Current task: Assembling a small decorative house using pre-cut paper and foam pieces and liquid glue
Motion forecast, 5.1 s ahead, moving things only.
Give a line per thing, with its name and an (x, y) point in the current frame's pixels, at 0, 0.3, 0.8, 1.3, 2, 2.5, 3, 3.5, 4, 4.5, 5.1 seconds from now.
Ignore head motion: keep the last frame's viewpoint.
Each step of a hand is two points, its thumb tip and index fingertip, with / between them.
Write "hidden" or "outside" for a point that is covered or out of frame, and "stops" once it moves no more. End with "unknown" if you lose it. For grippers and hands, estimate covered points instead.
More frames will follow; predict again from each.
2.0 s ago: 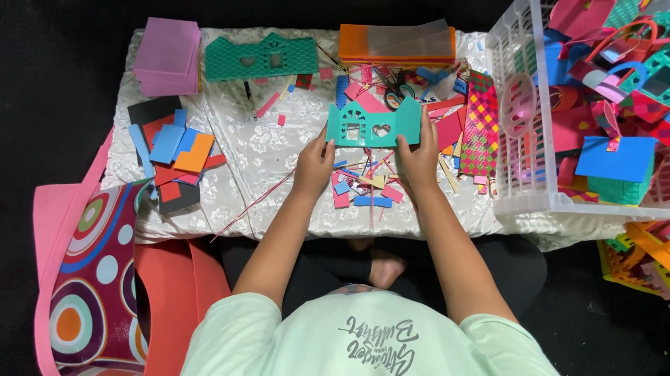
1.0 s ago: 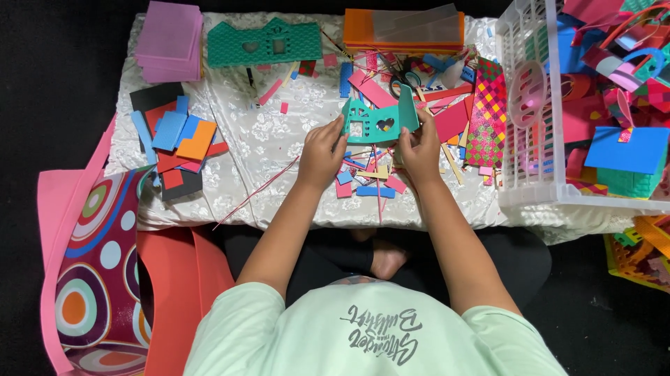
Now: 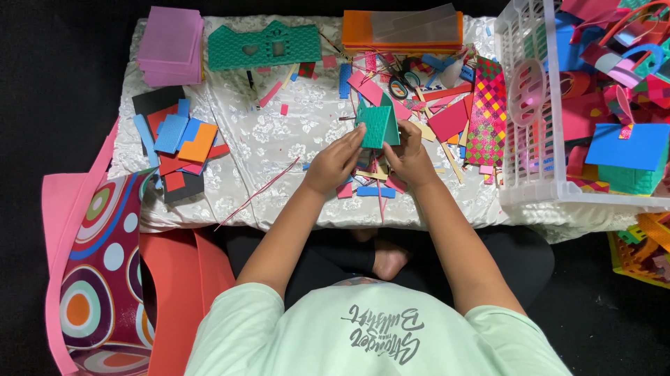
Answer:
teal foam house wall cutout: (377, 123) (366, 123) (296, 96) (283, 97) (320, 107) (365, 126) (389, 163) (374, 108) (379, 67) (376, 65) (364, 67)
pile of colorful foam and paper scraps: (368, 169) (368, 169) (372, 163) (389, 151) (413, 128) (428, 125) (436, 118) (440, 122) stops
left hand: (359, 150)/(366, 125) (346, 136)/(332, 106) (278, 112)/(284, 104) (258, 113)/(270, 108) (290, 109)/(306, 106) (346, 120)/(346, 133) (357, 150)/(359, 133) (334, 111)/(328, 130) (354, 80)/(345, 59) (357, 79)/(338, 41) (352, 75)/(348, 52)
right hand: (384, 143)/(399, 121) (381, 144)/(400, 120) (370, 147)/(362, 134) (362, 166)/(358, 141) (361, 144)/(369, 116) (376, 150)/(378, 138) (393, 170)/(389, 134) (382, 152)/(387, 136) (394, 71)/(395, 69) (391, 73)/(391, 72) (379, 78)/(393, 42)

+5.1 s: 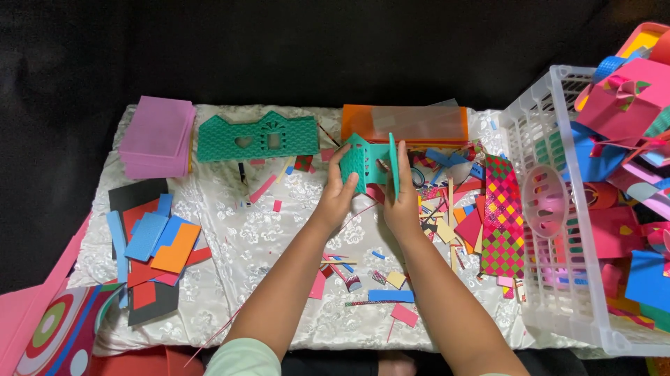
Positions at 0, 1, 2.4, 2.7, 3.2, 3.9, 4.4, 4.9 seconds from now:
teal foam house wall cutout: (370, 164) (373, 171) (381, 169) (374, 185) (364, 184) (361, 181) (358, 182) (348, 174)
left hand: (356, 174)/(350, 145) (365, 181)/(355, 151) (370, 195)/(357, 189) (367, 193)/(356, 184) (348, 175)/(347, 165) (346, 173)/(350, 152) (347, 171)/(351, 155) (329, 164)/(331, 155)
right hand: (386, 175)/(402, 140) (391, 179)/(391, 151) (409, 172)/(425, 156) (403, 174)/(421, 145) (393, 178)/(378, 163) (390, 178)/(375, 164) (389, 180)/(370, 171) (383, 179)/(389, 149)

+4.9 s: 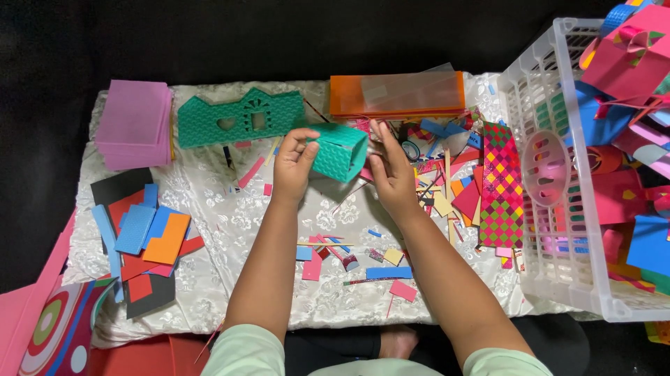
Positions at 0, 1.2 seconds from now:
teal foam house wall cutout: (337, 151) (348, 137)
left hand: (317, 142)/(318, 133) (354, 164)/(354, 150)
right hand: (373, 155)/(378, 122) (375, 154)/(373, 146)

